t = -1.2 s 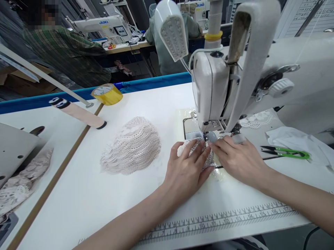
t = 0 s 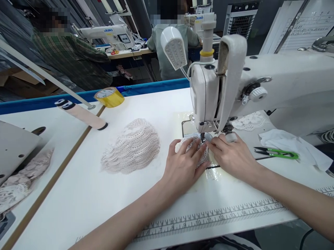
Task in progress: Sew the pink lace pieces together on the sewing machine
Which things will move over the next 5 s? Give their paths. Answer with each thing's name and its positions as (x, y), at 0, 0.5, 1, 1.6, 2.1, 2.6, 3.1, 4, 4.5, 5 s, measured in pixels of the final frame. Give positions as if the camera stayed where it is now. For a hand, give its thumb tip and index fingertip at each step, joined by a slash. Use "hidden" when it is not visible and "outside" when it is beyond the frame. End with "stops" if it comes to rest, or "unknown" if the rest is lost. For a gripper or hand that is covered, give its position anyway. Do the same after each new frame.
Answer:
pale pink lace piece: (196, 150) (195, 149) (195, 147) (195, 146) (198, 146) (202, 144) (202, 145) (196, 142) stops
left hand: (208, 159)/(208, 144) (208, 160)/(208, 144) (209, 160)/(207, 144) (209, 160)/(208, 143) (199, 164)/(197, 160) (197, 151)/(198, 151) (202, 144)/(204, 146) (201, 159)/(208, 155) (199, 154)/(207, 149) (202, 159)/(207, 152)
right hand: (218, 148)/(209, 142) (217, 148)/(209, 142) (218, 148)/(209, 142) (217, 148)/(209, 141) (218, 149)/(207, 149) (213, 144)/(209, 147) (211, 141)/(209, 141) (214, 151)/(210, 153) (214, 149)/(210, 152) (214, 150)/(208, 151)

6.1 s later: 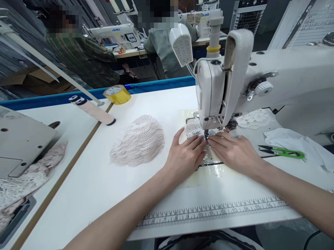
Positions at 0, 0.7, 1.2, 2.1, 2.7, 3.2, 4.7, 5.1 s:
pale pink lace piece: (198, 135) (198, 136) (195, 139) (195, 138) (195, 138) (195, 139) (211, 145) (210, 144)
left hand: (206, 150)/(209, 143) (205, 149)/(205, 140) (203, 151)/(198, 135) (203, 151)/(199, 136) (203, 151)/(199, 137) (203, 151)/(198, 137) (201, 154)/(207, 155) (200, 155)/(208, 155)
right hand: (216, 145)/(210, 141) (215, 147)/(210, 141) (216, 148)/(209, 141) (217, 148)/(210, 140) (217, 148)/(210, 141) (217, 148)/(210, 142) (224, 146)/(216, 147) (221, 149)/(214, 152)

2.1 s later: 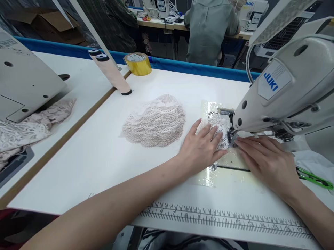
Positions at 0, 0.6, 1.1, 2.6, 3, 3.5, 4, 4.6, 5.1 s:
pale pink lace piece: (219, 135) (219, 135) (219, 136) (238, 147) stops
left hand: (228, 151)/(223, 134) (228, 151)/(223, 134) (228, 151)/(222, 134) (227, 153)/(231, 156) (225, 154)/(232, 157) (224, 154)/(229, 159) stops
right hand: (242, 152)/(237, 141) (242, 152)/(236, 142) (242, 151)/(236, 143) (253, 152)/(242, 151) (250, 155)/(238, 155) (252, 154)/(240, 156) (252, 154)/(241, 158) (253, 153)/(241, 157) (252, 154)/(238, 154)

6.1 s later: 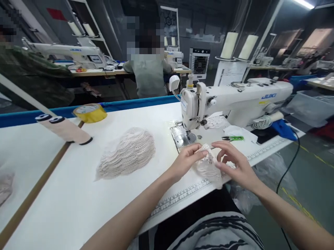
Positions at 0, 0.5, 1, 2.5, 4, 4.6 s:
pale pink lace piece: (209, 167) (214, 178) (212, 178) (202, 194) (203, 194) (209, 196)
left hand: (209, 152)/(208, 156) (218, 167)/(213, 159) (202, 167)/(203, 177) (193, 197)/(206, 196) (208, 188)/(203, 188) (212, 189)/(212, 195)
right hand: (216, 162)/(210, 147) (221, 164)/(220, 166) (224, 168)/(218, 166) (211, 183)/(203, 180) (217, 181)/(212, 181) (221, 179)/(220, 185)

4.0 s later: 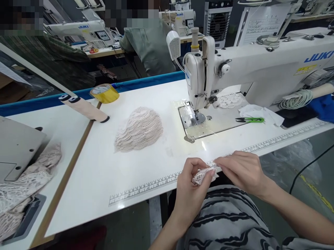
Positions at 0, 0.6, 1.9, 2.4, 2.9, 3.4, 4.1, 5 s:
pale pink lace piece: (205, 174) (212, 177) (208, 172) (213, 175) (221, 176) (220, 170) (221, 165) (220, 166)
left hand: (212, 170)/(206, 169) (216, 171)/(216, 177) (217, 171)/(220, 174) (210, 169)/(212, 171) (207, 165)/(207, 173) (215, 161)/(215, 173) (213, 158)/(213, 165) (213, 164)/(216, 160)
right hand: (222, 164)/(216, 164) (226, 163)/(225, 169) (254, 151)/(248, 147) (224, 164)/(228, 175) (226, 167)/(236, 179) (230, 164)/(227, 158) (231, 161)/(230, 157) (227, 159)/(222, 159)

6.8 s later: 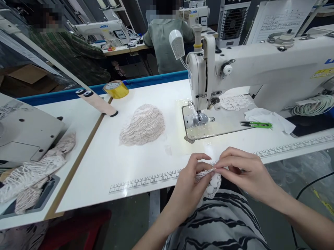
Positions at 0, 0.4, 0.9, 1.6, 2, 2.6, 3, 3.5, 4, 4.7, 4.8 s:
pale pink lace piece: (211, 181) (208, 171) (208, 172) (213, 181) (207, 195) (197, 137) (195, 131) (198, 126) stops
left hand: (212, 170)/(210, 162) (205, 171)/(212, 168) (204, 173)/(213, 168) (204, 177)/(216, 173) (214, 183)/(218, 187) (196, 136)/(197, 129) (198, 141)/(199, 132) (201, 133)/(201, 125) stops
right hand: (219, 171)/(213, 171) (225, 176)/(219, 179) (218, 173)/(211, 173) (221, 185)/(216, 191) (226, 187)/(219, 188) (200, 127)/(201, 130) (205, 124)/(200, 123) (203, 125)/(200, 120) (204, 125)/(202, 120) (205, 125)/(204, 122) (206, 125)/(204, 122)

